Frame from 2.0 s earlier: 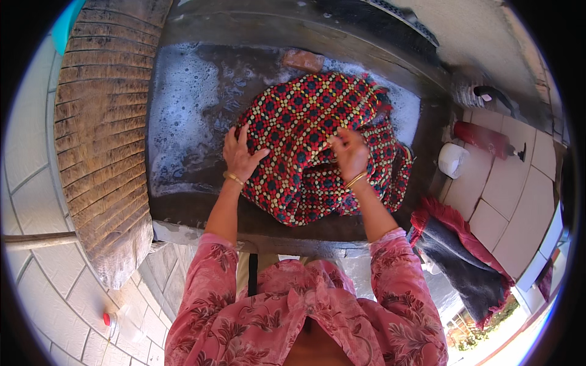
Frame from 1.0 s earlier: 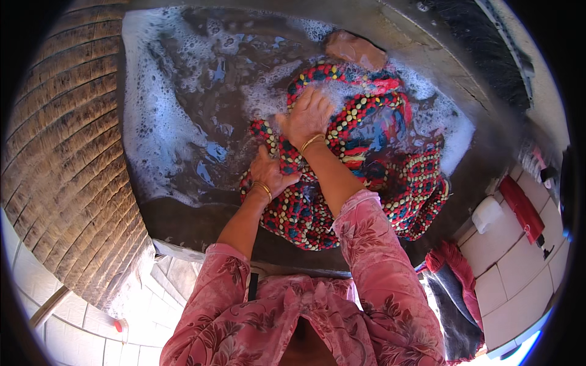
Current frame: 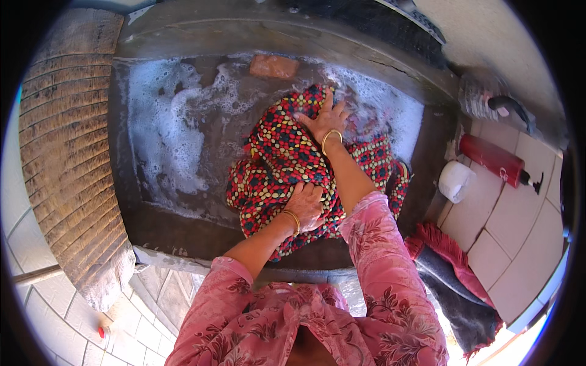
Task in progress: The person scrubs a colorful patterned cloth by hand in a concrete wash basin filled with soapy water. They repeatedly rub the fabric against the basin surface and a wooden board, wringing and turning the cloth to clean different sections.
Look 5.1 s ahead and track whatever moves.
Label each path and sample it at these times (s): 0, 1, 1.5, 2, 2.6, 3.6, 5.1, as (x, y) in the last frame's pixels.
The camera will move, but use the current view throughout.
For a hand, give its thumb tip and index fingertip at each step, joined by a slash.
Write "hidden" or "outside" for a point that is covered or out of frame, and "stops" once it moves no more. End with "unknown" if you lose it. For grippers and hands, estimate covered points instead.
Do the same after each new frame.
red, green and yellow patterned woven cloth: (311, 169) (321, 197) (316, 190) (305, 188) (315, 186) (299, 192) (296, 197)
left hand: (321, 222)/(315, 211) (277, 174)/(273, 144) (287, 195)/(283, 177) (283, 118)/(275, 113) (278, 145)/(272, 130) (284, 123)/(265, 114) (269, 129)/(248, 119)
right hand: (298, 116)/(331, 94) (302, 222)/(297, 218) (298, 186)/(309, 171) (302, 125)/(308, 124) (289, 203)/(289, 191) (290, 115)/(301, 113) (282, 123)/(288, 124)

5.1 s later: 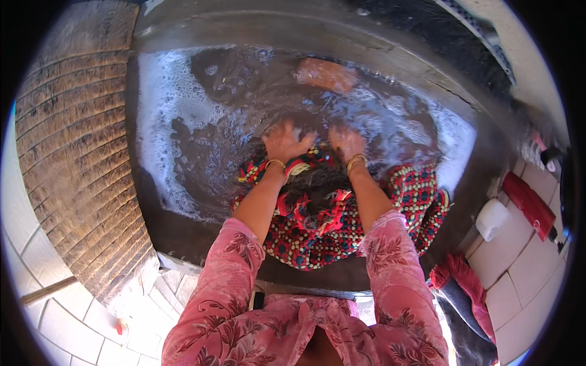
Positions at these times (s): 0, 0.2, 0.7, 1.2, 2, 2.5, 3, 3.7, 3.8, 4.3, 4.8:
red, green and yellow patterned woven cloth: (334, 210) (335, 205) (358, 226) (349, 213) (339, 214) (344, 211) (322, 209) (349, 219) (352, 213) (337, 208) (337, 205)
left hand: (312, 135)/(288, 120) (315, 128)/(294, 114) (308, 241)/(295, 216) (309, 190)/(298, 174) (268, 163)/(265, 158) (279, 196)/(261, 180) (280, 141)/(261, 131) (266, 221)/(252, 217) (267, 218)/(254, 213) (271, 152)/(254, 144) (262, 142)/(250, 126)
right hand: (326, 130)/(331, 131) (328, 121)/(337, 130) (307, 248)/(320, 242) (315, 191)/(323, 173) (299, 219)/(315, 207) (297, 209)/(309, 190) (311, 128)/(319, 129) (298, 243)/(313, 239) (298, 235)/(312, 232) (302, 160)/(309, 161) (324, 130)/(322, 127)

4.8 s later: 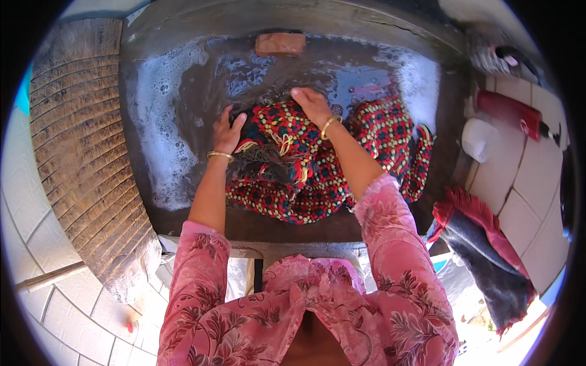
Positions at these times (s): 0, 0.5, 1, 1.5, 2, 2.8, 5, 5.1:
red, green and yellow patterned woven cloth: (320, 160) (332, 160) (304, 167) (310, 162) (321, 173) (320, 211) (297, 157) (297, 156)
left hand: (242, 114)/(231, 106) (288, 155)/(291, 152) (145, 149)/(150, 145) (275, 210)/(290, 191) (236, 235)/(239, 231) (217, 254)/(202, 226) (302, 131)/(290, 121) (301, 124)/(290, 117)
right hand: (293, 91)/(293, 93) (321, 180)/(326, 155) (326, 178)/(325, 150) (320, 190)/(319, 171) (310, 198)/(301, 171) (297, 208)/(292, 204) (303, 110)/(311, 106) (304, 108)/(310, 108)

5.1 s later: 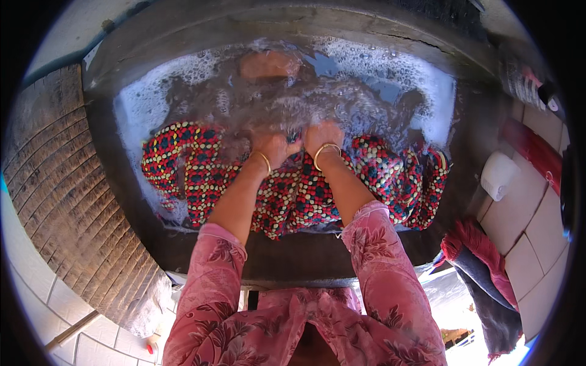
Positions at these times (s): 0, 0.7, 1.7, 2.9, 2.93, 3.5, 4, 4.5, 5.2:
red, green and yellow patterned woven cloth: (298, 183) (297, 184) (322, 206) (301, 171) (301, 171) (321, 196) (311, 183) (307, 175) (316, 182)
left hand: (301, 147)/(287, 136) (237, 171)/(212, 151) (288, 229)/(293, 226) (280, 102)/(261, 97) (279, 101)/(259, 96) (294, 202)/(270, 172) (278, 144)/(267, 130) (258, 121)/(240, 120) (295, 184)/(270, 169)
right hand: (302, 129)/(310, 125) (331, 192)/(361, 164) (202, 252)/(204, 253) (294, 92)/(302, 92) (293, 89)/(301, 90) (299, 233)/(312, 216) (289, 135)/(307, 128) (298, 123)/(316, 116) (291, 175)/(301, 143)

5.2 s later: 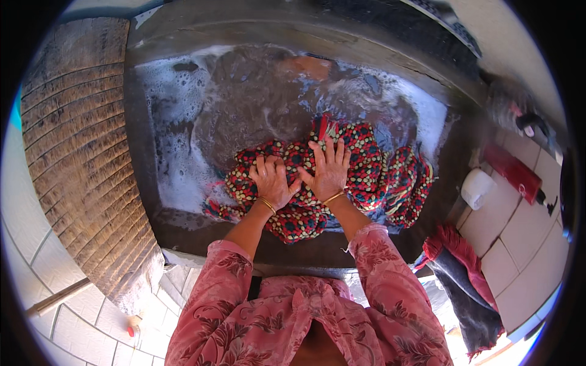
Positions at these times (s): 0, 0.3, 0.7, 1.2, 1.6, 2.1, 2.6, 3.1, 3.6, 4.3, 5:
red, green and yellow patterned woven cloth: (320, 178) (304, 183) (305, 171) (325, 183) (313, 179) (303, 168) (316, 188) (329, 178) (311, 179) (339, 176) (323, 192)
left hand: (301, 178)/(280, 162) (286, 138)/(271, 127) (283, 123)/(257, 116) (300, 195)/(274, 175) (288, 138)/(273, 134) (279, 113)/(262, 110) (251, 198)/(238, 189) (313, 145)/(314, 132) (315, 99)/(305, 93) (343, 195)/(350, 149) (299, 216)/(282, 204)
right hand: (300, 169)/(313, 142) (295, 124)/(310, 119) (302, 111)/(315, 102) (300, 194)/(319, 174) (293, 135)/(310, 128) (299, 91)/(311, 88) (312, 167)/(326, 163) (313, 151)/(326, 140) (319, 114)/(325, 114) (390, 189)/(413, 187) (350, 200)/(362, 191)

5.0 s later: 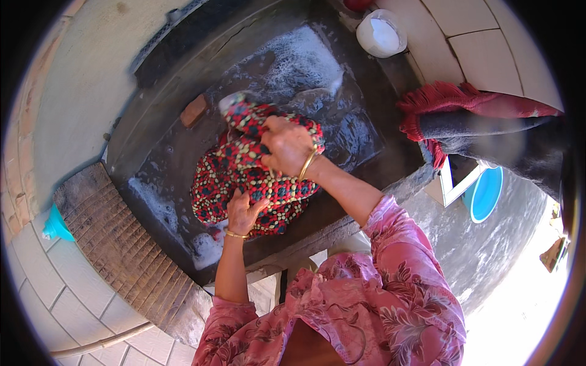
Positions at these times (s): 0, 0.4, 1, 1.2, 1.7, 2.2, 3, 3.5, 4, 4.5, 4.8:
red, green and yellow patterned woven cloth: (256, 169) (250, 185) (253, 175) (261, 171) (250, 171) (249, 183) (256, 171) (248, 185) (252, 176) (261, 163) (255, 175)
left hand: (268, 202)/(251, 201) (226, 215)/(215, 201) (254, 120)/(248, 123) (249, 111)/(245, 109) (235, 119)/(231, 110) (254, 180)/(242, 168) (251, 110)/(246, 110) (260, 207)/(241, 188) (276, 165)/(263, 151) (278, 100)/(261, 94) (258, 117)/(251, 114)
right hand: (266, 158)/(270, 144) (258, 219)/(256, 209) (264, 126)/(273, 116) (264, 116)/(276, 110) (252, 152)/(264, 146) (263, 186)/(272, 166) (275, 107)/(289, 107) (265, 213)/(274, 214) (291, 158)/(293, 166) (293, 102)/(300, 100) (279, 139)/(285, 131)

